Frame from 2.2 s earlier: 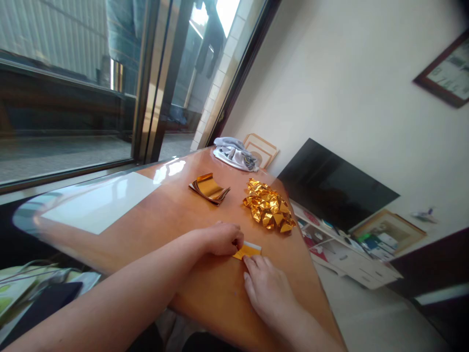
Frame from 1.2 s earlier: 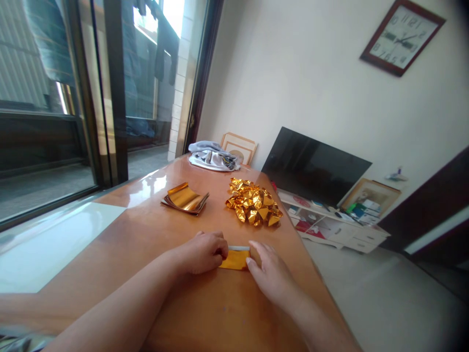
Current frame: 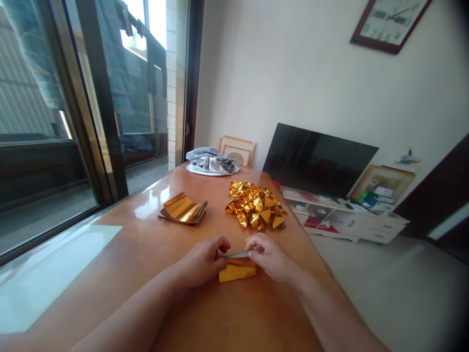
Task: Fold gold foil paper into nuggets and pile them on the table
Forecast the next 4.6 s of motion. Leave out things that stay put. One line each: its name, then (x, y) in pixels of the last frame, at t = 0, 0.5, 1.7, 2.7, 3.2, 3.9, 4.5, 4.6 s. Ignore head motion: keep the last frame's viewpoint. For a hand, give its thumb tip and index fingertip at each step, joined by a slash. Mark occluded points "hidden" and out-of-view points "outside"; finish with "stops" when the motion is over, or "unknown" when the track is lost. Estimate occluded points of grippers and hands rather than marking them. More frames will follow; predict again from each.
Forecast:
gold foil paper sheet: (237, 267) (239, 271) (231, 264) (231, 263) stops
left hand: (223, 262)/(227, 253) (224, 269)/(229, 263) (225, 263)/(226, 257) (215, 267)/(223, 268) (217, 268)/(222, 272) (217, 269)/(221, 275) (221, 266)/(218, 272) (222, 265)/(218, 271)
right hand: (251, 254)/(248, 255) (253, 252)/(248, 245) (240, 279)/(235, 271) (236, 279)/(231, 279) (236, 272)/(232, 277) (237, 265)/(238, 273) stops

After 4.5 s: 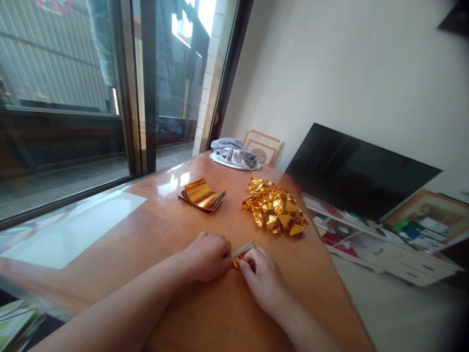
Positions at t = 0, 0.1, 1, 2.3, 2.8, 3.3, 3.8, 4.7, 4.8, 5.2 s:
left hand: (230, 259)/(226, 264) (231, 258)/(225, 263) (232, 258)/(226, 261) (228, 260)/(236, 263) (229, 260)/(237, 262) (232, 258)/(234, 259) (246, 261)/(233, 245) (222, 253)/(229, 237) (224, 246)/(232, 237) (238, 264)/(240, 272)
right hand: (245, 263)/(247, 270) (246, 263)/(247, 270) (244, 263)/(243, 267) (246, 277)/(231, 265) (257, 283)/(243, 272) (260, 287)/(246, 274) (259, 287)/(244, 273) (259, 286)/(246, 277) (259, 287)/(246, 275) (267, 275)/(253, 262)

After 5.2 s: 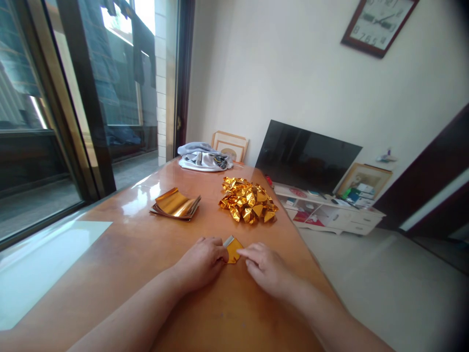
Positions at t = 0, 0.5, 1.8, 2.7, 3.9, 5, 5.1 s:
left hand: (223, 261)/(226, 267) (224, 259)/(229, 265) (229, 261)/(230, 266) (231, 264)/(228, 268) (231, 252)/(225, 257) (227, 247)/(223, 255) (224, 248)/(223, 253)
right hand: (250, 262)/(236, 254) (246, 250)/(247, 252) (245, 251)/(245, 251) (249, 269)/(245, 267) (245, 261)/(246, 257) (243, 262)/(235, 262) (243, 262)/(235, 262)

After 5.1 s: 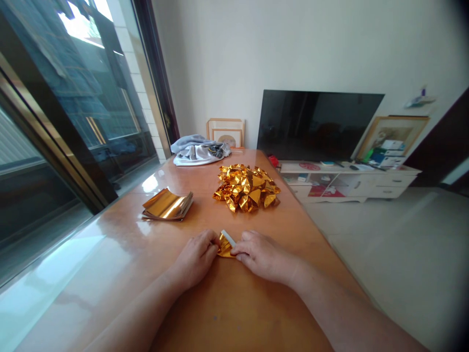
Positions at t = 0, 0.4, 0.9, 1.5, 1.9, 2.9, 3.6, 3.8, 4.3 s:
left hand: (217, 245)/(217, 251) (217, 254)/(222, 252) (214, 254)/(223, 253) (218, 252)/(231, 249) (218, 252)/(229, 252) (213, 253)/(219, 257) (218, 252)/(216, 258) (216, 252)/(218, 254) (218, 253)/(228, 254)
right hand: (238, 257)/(231, 257) (238, 257)/(231, 257) (239, 257)/(231, 256) (240, 258)/(232, 258) (242, 255)/(233, 256) (232, 247)/(238, 254) (234, 246)/(238, 251) (234, 247)/(238, 251) (239, 244)/(237, 249)

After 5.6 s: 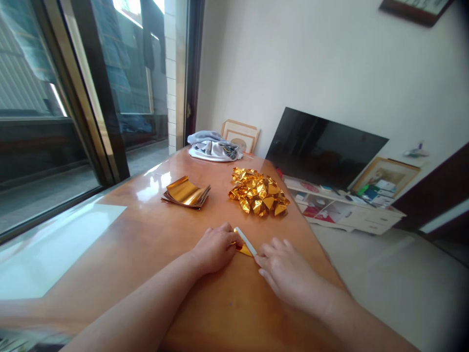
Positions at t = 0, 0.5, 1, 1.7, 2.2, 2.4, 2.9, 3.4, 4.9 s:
right hand: (261, 267)/(259, 268) (250, 258)/(252, 255) (245, 254)/(251, 259) (244, 246)/(251, 254) (256, 239)/(257, 241) (254, 238)/(255, 240) (240, 243)/(250, 244) (244, 242)/(250, 243) (249, 245)/(249, 250)

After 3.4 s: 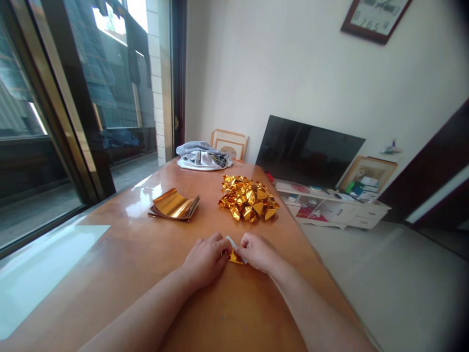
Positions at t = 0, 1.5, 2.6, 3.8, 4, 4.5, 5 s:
gold foil paper sheet: (234, 251) (232, 250) (232, 252) (228, 240) (229, 241) (232, 243) (228, 244)
left hand: (226, 254)/(229, 256) (226, 255)/(230, 257) (224, 253)/(226, 251) (231, 245)/(227, 240) (234, 249)/(231, 245) (236, 247)/(233, 244) (233, 247)/(227, 244)
right hand: (237, 251)/(243, 252) (241, 254)/(242, 259) (238, 253)/(239, 257) (237, 249)/(234, 243) (237, 248)/(235, 244) (244, 233)/(240, 243) (238, 244)/(237, 255)

